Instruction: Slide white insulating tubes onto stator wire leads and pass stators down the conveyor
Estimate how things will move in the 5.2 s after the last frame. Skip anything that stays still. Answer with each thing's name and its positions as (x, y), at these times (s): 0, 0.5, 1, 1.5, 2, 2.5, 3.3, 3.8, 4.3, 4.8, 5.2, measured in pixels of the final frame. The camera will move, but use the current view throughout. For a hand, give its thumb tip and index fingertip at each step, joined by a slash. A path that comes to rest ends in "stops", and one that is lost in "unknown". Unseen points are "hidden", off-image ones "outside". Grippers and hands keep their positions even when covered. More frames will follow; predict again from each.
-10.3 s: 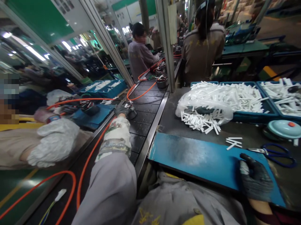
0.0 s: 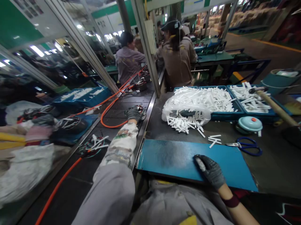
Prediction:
copper-wound stator with orange cable: hidden (135, 145) (174, 153) (172, 155) (170, 157) (169, 156) (171, 155) (173, 153) (172, 151) stops
white insulating tube: hidden hidden hidden hidden hidden hidden hidden hidden (198, 149) (181, 148) (182, 156)
right hand: (197, 160)/(194, 158) (197, 161)/(195, 158) (198, 158)/(194, 152) (180, 147)/(173, 145) (170, 154)/(171, 153) (170, 154)/(172, 153) (181, 166)/(186, 158) (185, 129)/(182, 127) (197, 150)/(193, 145) (183, 153)/(179, 146) (186, 155)/(186, 163)

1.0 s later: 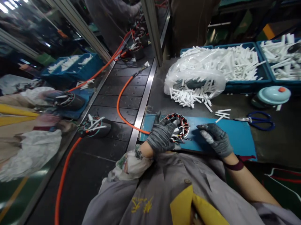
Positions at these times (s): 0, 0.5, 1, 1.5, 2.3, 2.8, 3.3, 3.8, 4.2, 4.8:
white insulating tube: hidden hidden hidden hidden hidden hidden (203, 124) (184, 123) (184, 131) (183, 131)
left hand: (182, 148)/(180, 124) (167, 126)/(167, 125) (168, 128)/(167, 132) (169, 129)/(167, 133) (163, 143)/(165, 131) (180, 137)/(180, 127) (170, 139)/(176, 136) (167, 140)/(176, 135) (171, 135)/(178, 129) (170, 137)/(177, 129)
right hand: (201, 132)/(197, 127) (184, 122)/(175, 120) (172, 129)/(172, 127) (172, 128)/(173, 128) (183, 140)/(188, 132) (190, 103)/(186, 102) (202, 125)/(198, 119) (186, 128)/(182, 121) (189, 130)/(187, 136) (188, 126)/(190, 144)

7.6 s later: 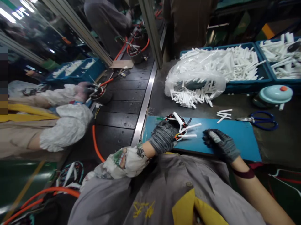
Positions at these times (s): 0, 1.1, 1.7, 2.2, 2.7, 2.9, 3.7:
copper-wound stator with orange cable: (174, 128) (76, 124) stops
left hand: (176, 142)/(180, 129) (141, 106)/(134, 99) (158, 108)/(157, 101) (159, 110)/(158, 104) stops
right hand: (210, 133)/(205, 132) (207, 137)/(202, 134) (203, 142)/(200, 137) stops

